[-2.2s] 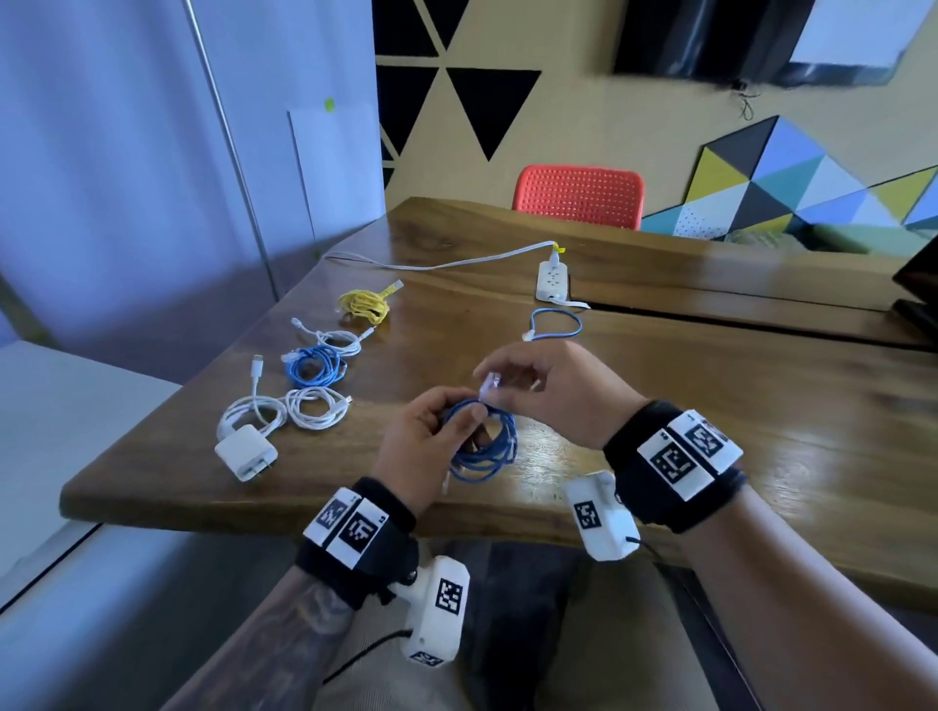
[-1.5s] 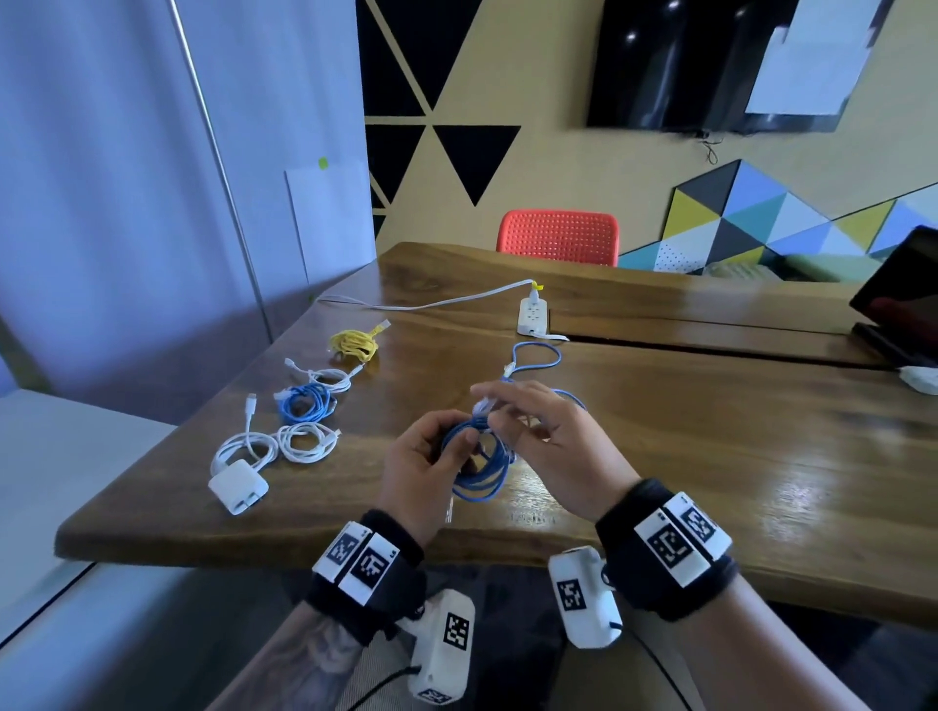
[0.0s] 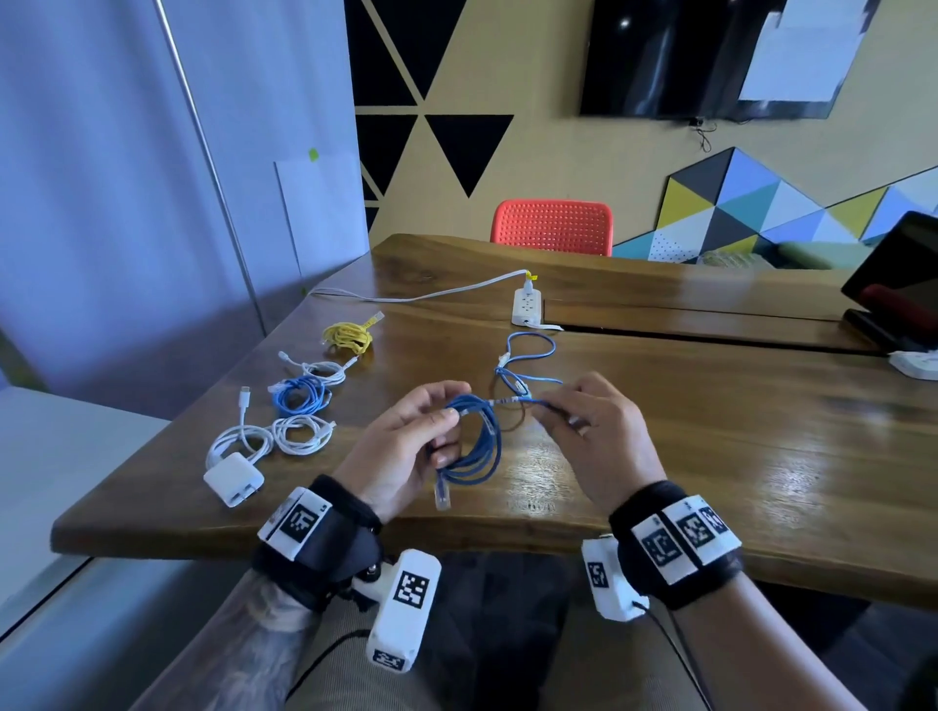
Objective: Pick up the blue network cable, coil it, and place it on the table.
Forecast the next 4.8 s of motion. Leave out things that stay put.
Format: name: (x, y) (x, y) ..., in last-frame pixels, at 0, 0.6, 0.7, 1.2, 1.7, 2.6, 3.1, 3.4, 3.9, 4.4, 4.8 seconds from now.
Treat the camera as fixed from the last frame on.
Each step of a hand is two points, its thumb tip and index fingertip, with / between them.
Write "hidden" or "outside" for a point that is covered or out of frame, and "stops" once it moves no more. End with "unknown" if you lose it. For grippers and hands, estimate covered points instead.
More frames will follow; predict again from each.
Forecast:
blue network cable: (473, 440) (502, 469) (502, 475) (476, 433) (460, 405) (494, 467) (494, 461) (474, 460) (497, 512) (448, 422) (478, 495)
left hand: (460, 416)/(470, 393) (487, 436)/(497, 428) (484, 443)/(507, 439) (445, 395)/(456, 410) (429, 372)/(445, 381) (491, 455)/(501, 460) (482, 417)/(506, 432) (456, 414)/(462, 440) (493, 467)/(484, 505) (439, 398)/(453, 399) (494, 457)/(503, 491)
right hand: (539, 410)/(531, 405) (505, 420)/(538, 449) (504, 422)/(533, 450) (521, 420)/(511, 441) (494, 459)/(486, 482) (503, 434)/(494, 455) (509, 438)/(479, 442) (506, 426)/(501, 451) (569, 350)/(578, 371) (470, 509)/(470, 511) (501, 463)/(501, 463)

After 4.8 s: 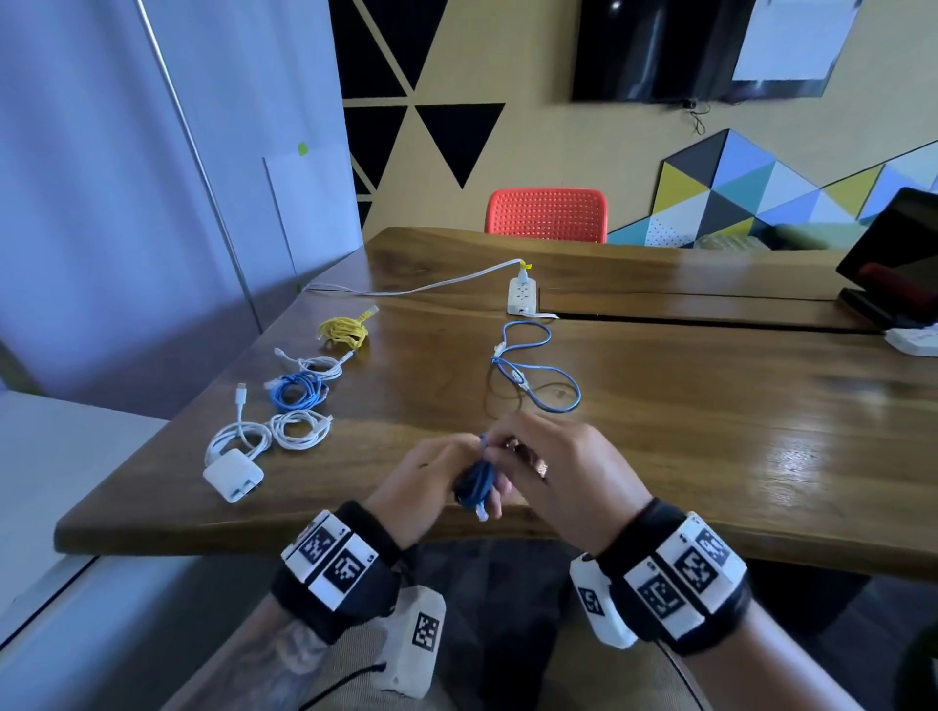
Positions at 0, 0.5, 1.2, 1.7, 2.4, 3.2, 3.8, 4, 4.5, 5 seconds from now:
blue network cable: (475, 482) (484, 458) (502, 439) (502, 430) (503, 435) (495, 431) (492, 437) (491, 439) (485, 442) (486, 448)
left hand: (489, 445)/(499, 478) (477, 458)/(499, 464) (521, 447)/(518, 450) (509, 433)/(504, 443) (508, 411)/(519, 399) (495, 405)/(499, 405) (493, 413)/(493, 418) (492, 415)/(493, 423) (482, 416)/(487, 422) (482, 412)/(494, 422)
right hand: (496, 450)/(496, 450) (489, 466)/(486, 416) (531, 433)/(509, 392) (520, 430)/(503, 384) (522, 427)/(513, 395) (510, 438)/(504, 419) (498, 441)/(501, 430) (501, 441)/(498, 428) (499, 447)/(504, 421) (508, 432)/(501, 415)

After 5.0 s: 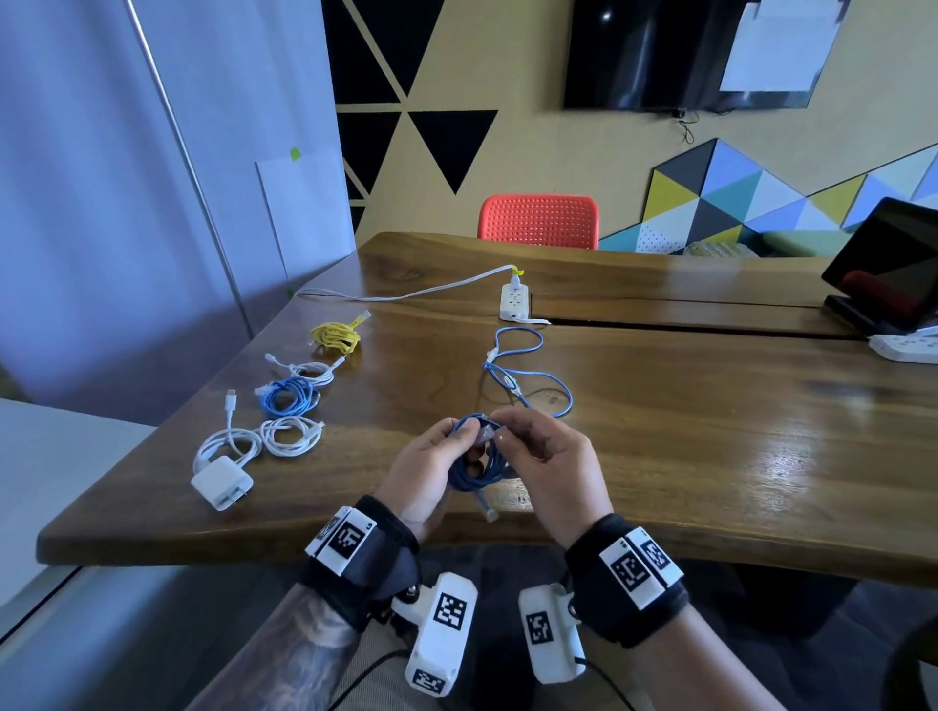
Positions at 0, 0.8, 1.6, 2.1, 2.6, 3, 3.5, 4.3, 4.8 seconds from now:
blue network cable: (478, 454) (474, 474) (477, 459) (461, 442) (466, 451) (469, 448) (464, 443) (455, 442) (450, 422)
left hand: (474, 418)/(486, 428) (465, 423)/(471, 443) (475, 415)/(478, 422) (454, 396)/(462, 409) (459, 396)/(470, 412) (460, 400)/(469, 408) (461, 406)/(468, 408) (455, 388)/(465, 410) (444, 387)/(454, 388)
right hand: (499, 438)/(493, 421) (480, 443)/(480, 429) (498, 430)/(491, 421) (487, 431)/(484, 420) (477, 433)/(486, 438) (483, 417)/(488, 423) (483, 412)/(476, 403) (474, 419)/(465, 397) (466, 416)/(459, 408)

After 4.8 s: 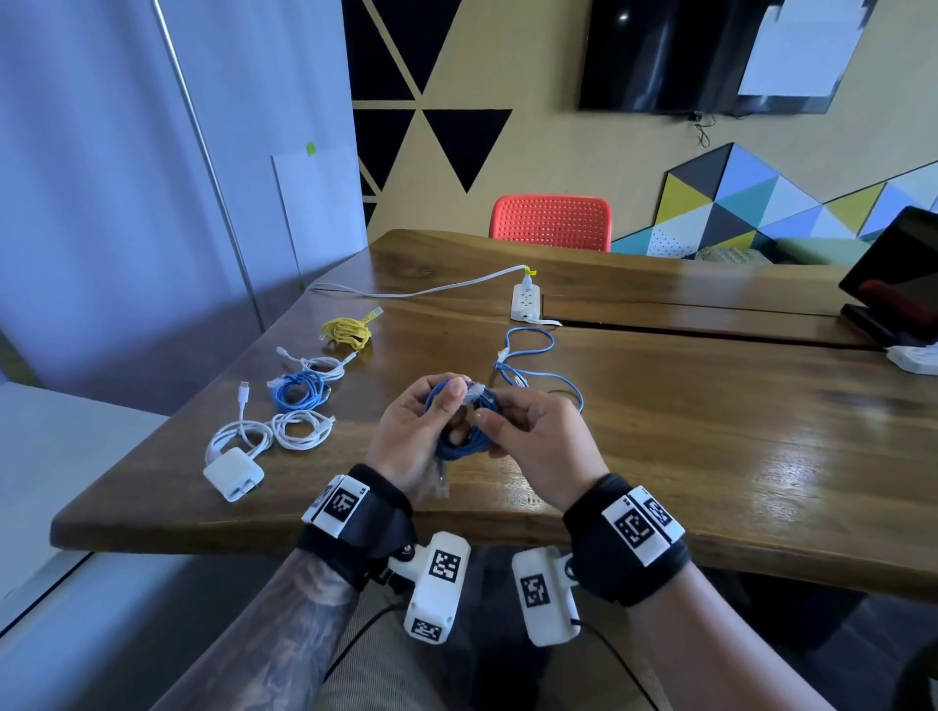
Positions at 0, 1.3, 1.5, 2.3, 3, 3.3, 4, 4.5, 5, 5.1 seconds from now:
left hand: (458, 386)/(467, 386) (437, 389)/(458, 395) (438, 386)/(459, 397) (437, 400)/(456, 403) (457, 419)/(460, 407) (451, 409)/(460, 403) (452, 399)/(469, 406) (445, 387)/(471, 397) (430, 397)/(456, 398) (427, 393)/(453, 399)
right hand: (479, 416)/(472, 407) (498, 433)/(498, 458) (480, 436)/(485, 414) (481, 406)/(473, 402) (498, 412)/(495, 411) (498, 408)/(498, 395) (490, 415)/(482, 387) (504, 412)/(496, 391) (502, 401)/(500, 385) (495, 411)/(498, 390)

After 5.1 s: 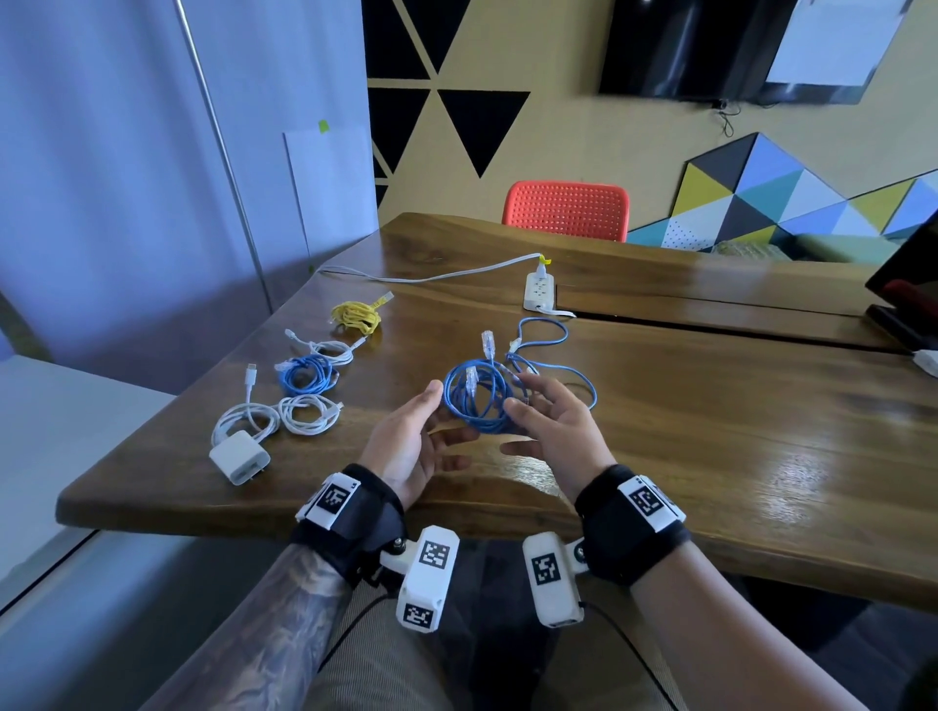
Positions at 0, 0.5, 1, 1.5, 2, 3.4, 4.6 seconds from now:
blue network cable: (481, 394) (457, 379) (440, 386) (502, 407) (469, 398) (486, 440) (529, 387)
left hand: (438, 382)/(464, 389) (427, 386)/(433, 380) (410, 372)/(412, 367) (488, 366)/(493, 349) (388, 348)/(395, 332) (476, 384)/(480, 374) (396, 384)/(382, 395)
right hand: (508, 403)/(511, 381) (484, 384)/(485, 378) (554, 419)/(541, 396) (519, 374)/(516, 373) (625, 398)/(618, 397) (533, 385)/(531, 395) (665, 379)/(678, 382)

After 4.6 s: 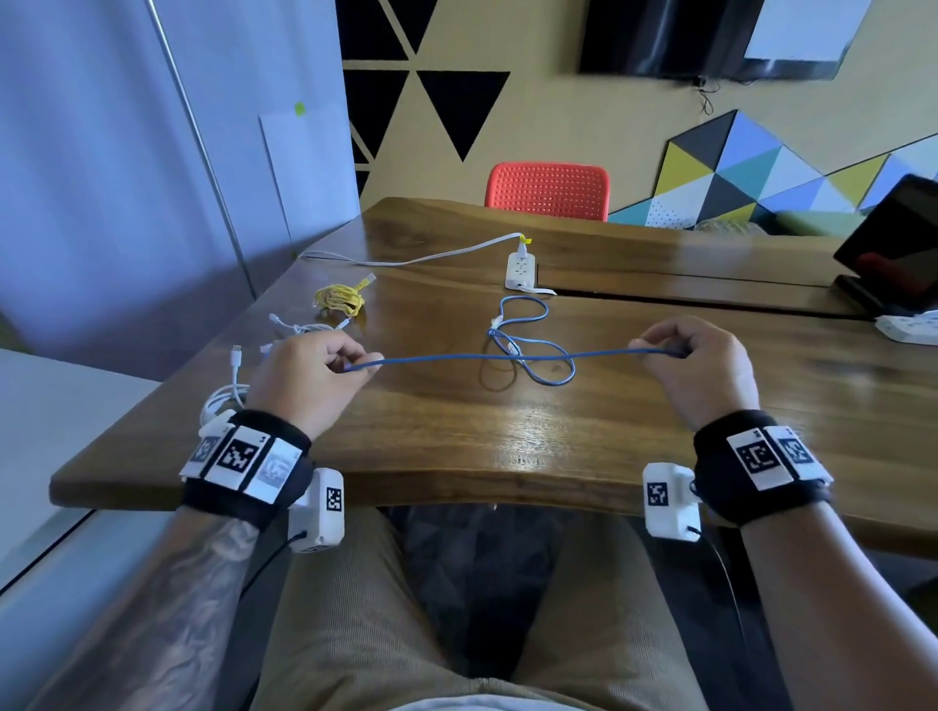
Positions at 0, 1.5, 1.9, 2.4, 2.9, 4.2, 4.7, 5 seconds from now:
blue network cable: (506, 356) (333, 366) (336, 343) (433, 506) (499, 388) (434, 466) (487, 476) (458, 455)
left hand: (378, 357)/(364, 368) (246, 296)/(255, 283) (218, 244)/(223, 246) (462, 398)/(455, 392) (460, 409)/(453, 442) (410, 411)/(428, 402) (485, 462)/(505, 495) (450, 408)/(468, 408)
right hand: (635, 345)/(647, 347) (411, 444)/(394, 433) (432, 430)/(419, 427) (456, 394)/(448, 398) (578, 349)/(570, 368) (455, 531)/(455, 537) (509, 445)/(509, 438) (481, 497)/(465, 493)

